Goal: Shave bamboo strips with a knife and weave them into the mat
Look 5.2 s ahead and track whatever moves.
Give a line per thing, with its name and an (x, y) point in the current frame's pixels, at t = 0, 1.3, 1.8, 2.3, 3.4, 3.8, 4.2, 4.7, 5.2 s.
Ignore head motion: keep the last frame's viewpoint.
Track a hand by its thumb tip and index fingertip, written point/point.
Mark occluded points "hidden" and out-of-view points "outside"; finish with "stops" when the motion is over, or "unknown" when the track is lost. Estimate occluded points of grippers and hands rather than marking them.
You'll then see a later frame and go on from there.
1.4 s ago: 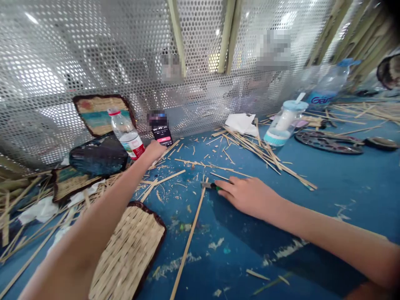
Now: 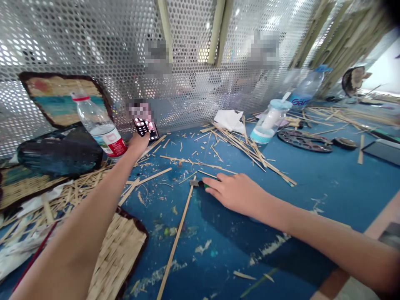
green-handled utility knife: (201, 184) (200, 184) (196, 192) (193, 208) (203, 183) (196, 198) (196, 198) (191, 216) (202, 186)
left hand: (150, 134)/(145, 133) (151, 137)/(147, 137) (150, 137)/(146, 139) (150, 136)/(147, 139) (153, 138)/(148, 139) (150, 138)/(146, 141) (151, 139)/(147, 143) (151, 138)/(147, 142) (151, 137)/(146, 139)
right hand: (207, 198)/(203, 190) (207, 193)/(204, 185) (204, 202)/(200, 191) (203, 206)/(199, 196) (207, 197)/(205, 188) (205, 204)/(201, 194) (206, 205)/(202, 195) (203, 210)/(199, 200) (207, 203)/(205, 193)

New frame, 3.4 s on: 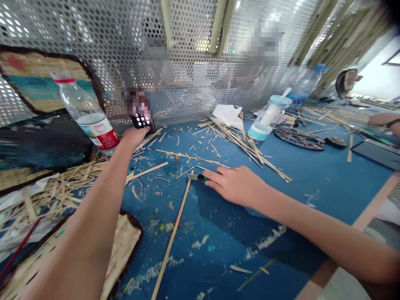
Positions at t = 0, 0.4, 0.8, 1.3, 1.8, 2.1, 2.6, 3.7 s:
green-handled utility knife: (201, 178) (194, 193) (194, 193) (189, 211) (200, 181) (197, 187) (189, 211) (193, 205)
right hand: (205, 192)/(202, 183) (203, 199)/(198, 189) (203, 200)/(199, 190) (201, 205)/(197, 195) (204, 198)/(202, 188) (204, 200)/(203, 189) (200, 215)/(199, 202) (201, 217)/(199, 202)

